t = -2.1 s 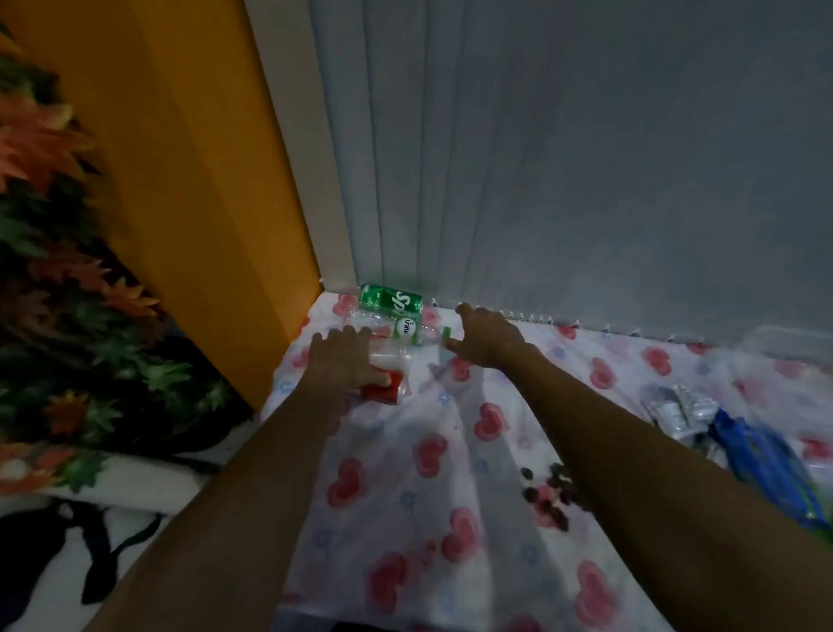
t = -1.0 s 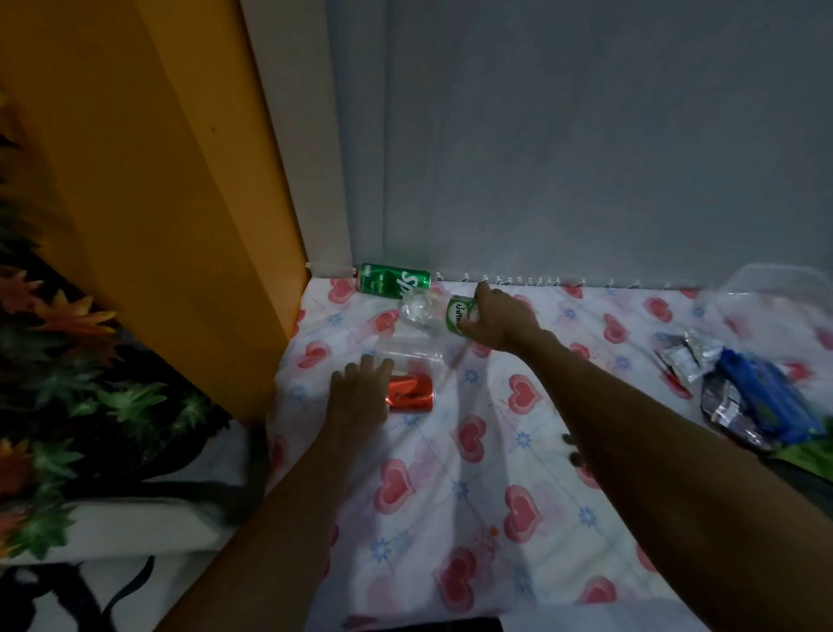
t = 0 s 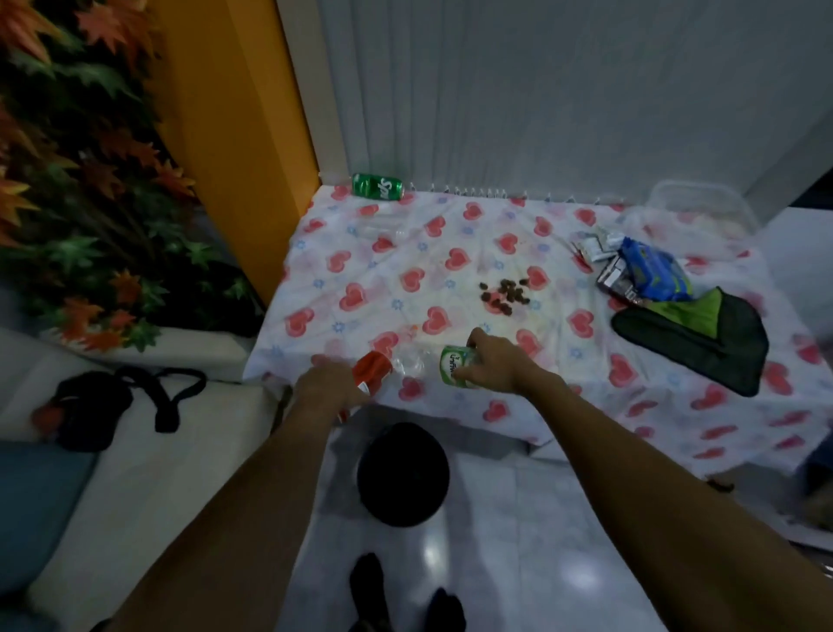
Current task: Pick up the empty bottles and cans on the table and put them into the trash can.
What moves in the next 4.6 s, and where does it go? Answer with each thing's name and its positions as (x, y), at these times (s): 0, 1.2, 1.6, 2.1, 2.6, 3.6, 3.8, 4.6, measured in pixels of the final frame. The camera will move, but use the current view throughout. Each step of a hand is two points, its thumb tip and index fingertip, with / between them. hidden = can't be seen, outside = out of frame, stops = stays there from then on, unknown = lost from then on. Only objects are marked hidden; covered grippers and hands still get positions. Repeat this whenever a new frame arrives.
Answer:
red soda can: (368, 374) (393, 495) (394, 465) stops
clear plastic bottle with green label: (435, 362) (412, 491) (425, 472) stops
green Sprite can: (377, 188) (377, 188) (377, 188) (377, 188) (377, 188) (380, 194) (381, 195) (430, 256)
clear plastic cup: (381, 231) (381, 231) (381, 231) (381, 231) (382, 234) (383, 241) (383, 242) (400, 303)
left hand: (374, 404)/(345, 390) (402, 485)/(388, 485) (406, 463)/(386, 460) (418, 328)/(394, 328) (396, 216)/(371, 213) (363, 239)/(377, 223) (363, 239)/(375, 223) (381, 332)/(380, 299)
right hand: (454, 378)/(471, 358) (409, 487)/(423, 490) (420, 475)/(430, 471) (433, 342)/(447, 333) (418, 230)/(429, 224) (384, 192)/(392, 178) (385, 192)/(393, 179) (446, 276)/(456, 252)

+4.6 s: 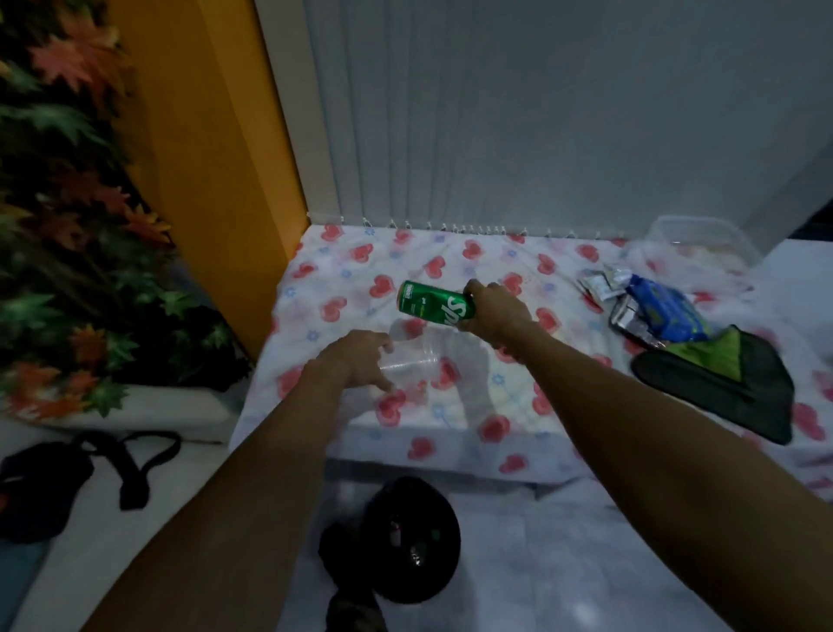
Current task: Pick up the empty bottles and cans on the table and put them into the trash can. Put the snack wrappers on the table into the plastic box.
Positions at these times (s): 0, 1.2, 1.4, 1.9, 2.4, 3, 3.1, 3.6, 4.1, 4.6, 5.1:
green Sprite can: (435, 304) (419, 562) (421, 564) (421, 564) (421, 564) hidden hidden hidden hidden hidden hidden
clear plastic cup: (410, 361) (391, 534) (390, 539) (391, 571) (391, 571) hidden hidden hidden hidden hidden hidden
left hand: (393, 399)/(388, 359) (407, 553)/(387, 578) (404, 547)/(376, 556) (419, 491)/(389, 488) (503, 379)/(458, 366) (718, 355)/(648, 338) (735, 347)/(665, 329) (724, 308)/(671, 309) (672, 293)/(647, 294) (666, 297)/(650, 289) (665, 297)/(656, 286)
right hand: (461, 331)/(470, 303) (417, 552)/(439, 572) (425, 549)/(444, 563) (453, 501)/(467, 512) (549, 393)/(573, 415) (792, 389)/(825, 427) (815, 381)/outside (763, 339)/(801, 356) (682, 306)/(705, 308) (680, 307)/(709, 315) (690, 311)/(702, 313)

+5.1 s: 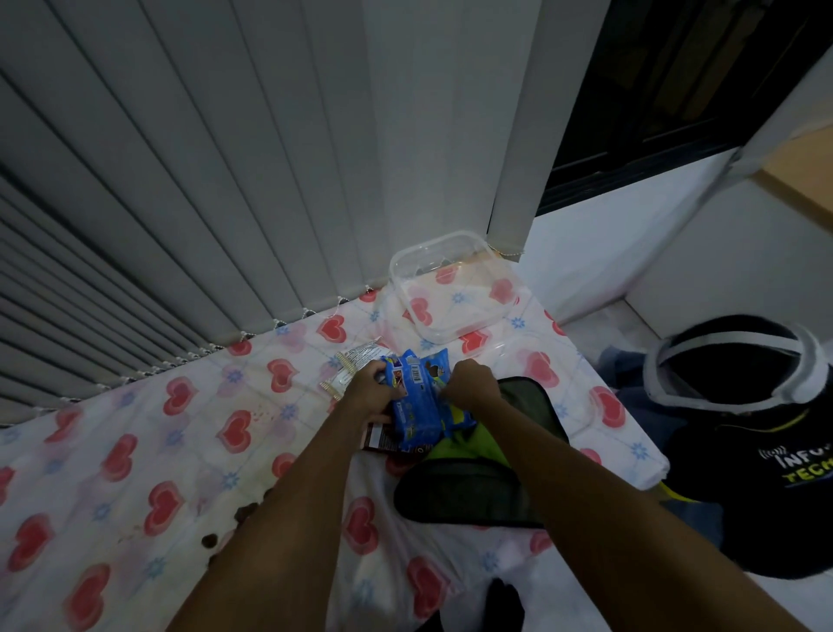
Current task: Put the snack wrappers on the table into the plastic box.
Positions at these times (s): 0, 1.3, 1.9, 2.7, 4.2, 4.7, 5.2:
blue snack wrappers: (424, 396) (447, 280) (440, 296) (428, 289) stops
silver snack wrappers: (354, 366) (354, 366) (354, 366) (368, 351) (456, 261) (466, 271) (468, 280)
left hand: (404, 394)/(397, 373) (432, 278)/(419, 266) (421, 288)/(419, 277) (371, 363)/(349, 347) (464, 253)/(440, 252) (460, 273)/(465, 273) (444, 295)/(451, 287)
right hand: (442, 392)/(458, 382) (486, 261)/(478, 263) (461, 288)/(459, 284) (373, 357)/(372, 332) (488, 291)/(498, 294) (482, 281)/(479, 282) (465, 281)/(459, 280)

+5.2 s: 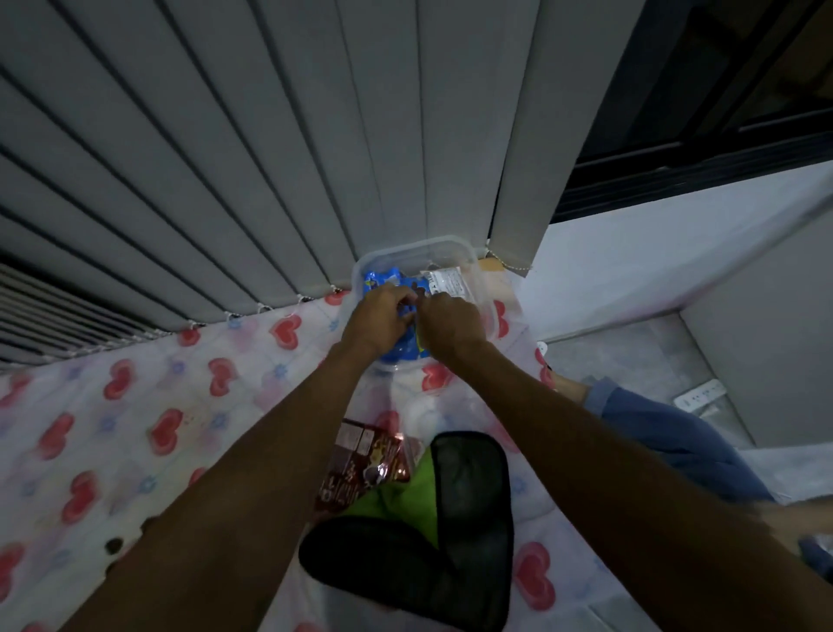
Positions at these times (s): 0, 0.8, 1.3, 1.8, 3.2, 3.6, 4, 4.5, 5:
brown Koko Krunch packet: (364, 466) (361, 453) (348, 455) (310, 434) (425, 292) (421, 292) (423, 306) stops
clear plastic lid: (462, 437) (462, 437) (462, 437) (462, 437) (462, 437) (462, 437) (462, 437) (488, 450) (491, 449)
green and dark cleaning cloth: (423, 532) (423, 532) (423, 532) (423, 532) (423, 532) (423, 532) (423, 532) (437, 516) (413, 511)
left hand: (407, 320)/(418, 311) (319, 517)/(341, 421) (309, 499)/(325, 436) (262, 468)/(255, 461) (428, 333)/(420, 300) (424, 331)/(417, 306) (419, 399)/(400, 371) (422, 501)/(425, 457) (357, 503)/(364, 470)
right hand: (430, 311)/(427, 306) (359, 468)/(374, 442) (343, 489)/(363, 462) (308, 500)/(329, 457) (425, 333)/(426, 321) (428, 333)/(428, 316) (462, 373)/(469, 345) (532, 481)/(555, 458) (568, 468)/(577, 448)

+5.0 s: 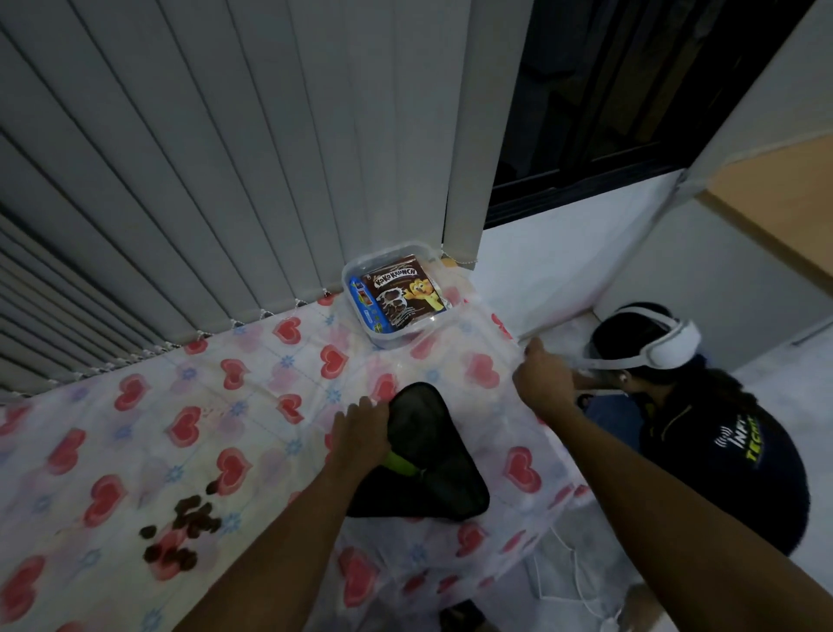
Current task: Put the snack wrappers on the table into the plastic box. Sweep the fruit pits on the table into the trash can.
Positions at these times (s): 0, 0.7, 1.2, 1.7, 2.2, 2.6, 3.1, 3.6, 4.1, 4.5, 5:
clear plastic lid: (475, 371) (466, 287) (410, 290) (401, 287) stops
left hand: (380, 434)/(379, 413) (424, 334)/(422, 306) (362, 261)/(345, 276) (367, 281)/(358, 279) (362, 278)/(347, 280) (366, 283)/(348, 268) (381, 276)/(351, 264) (363, 317)/(334, 299) (239, 497)/(207, 461) outside outside
right hand: (530, 367)/(533, 356) (523, 209)/(517, 227) (447, 249)/(459, 237) (437, 255)/(441, 254) (425, 261)/(431, 251) (410, 280)/(426, 248) (408, 275)/(426, 246) (407, 313)/(411, 290) (306, 478)/(317, 434) outside outside

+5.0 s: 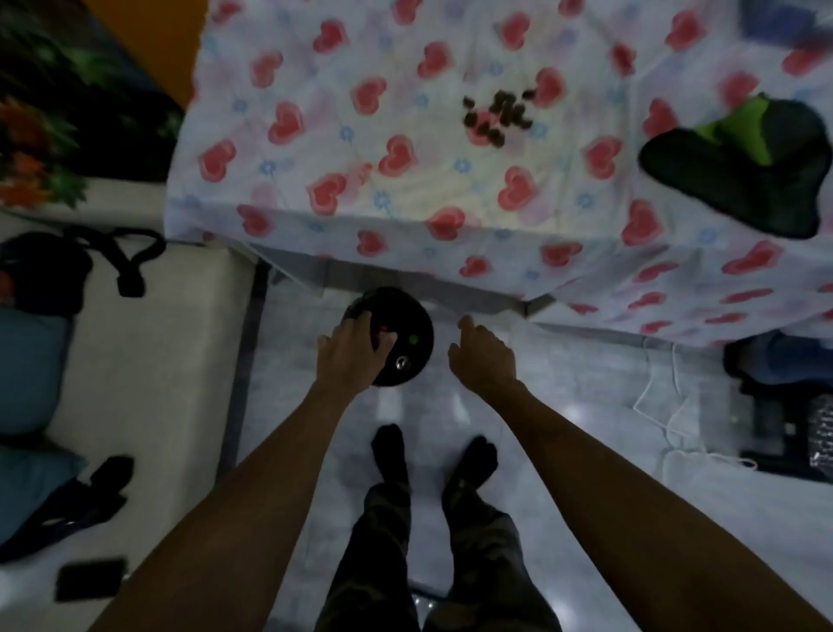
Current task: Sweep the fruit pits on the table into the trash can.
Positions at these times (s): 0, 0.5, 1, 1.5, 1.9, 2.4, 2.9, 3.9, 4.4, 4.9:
green and dark cleaning cloth: (748, 163) (748, 163) (748, 163) (748, 163) (748, 163) (748, 163) (748, 163) (752, 144) (654, 13) (518, 92)
black trash can: (388, 336) (388, 336) (388, 335) (398, 354) (410, 346) (475, 311) (513, 299) (510, 340) (479, 321) (482, 310)
left hand: (391, 334)/(364, 315) (368, 360)/(349, 353) (358, 366)/(345, 362) (368, 382)/(350, 383) (364, 394)/(346, 397) (388, 375)/(368, 379) (424, 329)/(412, 318) (428, 314)/(426, 302) (404, 305)/(417, 265) (405, 280)/(417, 245)
right hand: (455, 345)/(463, 324) (420, 376)/(432, 370) (422, 364)/(427, 367) (442, 388)/(449, 389) (476, 400)/(488, 399) (559, 434)/(582, 440) (664, 361)/(666, 375) (824, 81)/outside outside (476, 86)/(479, 68)

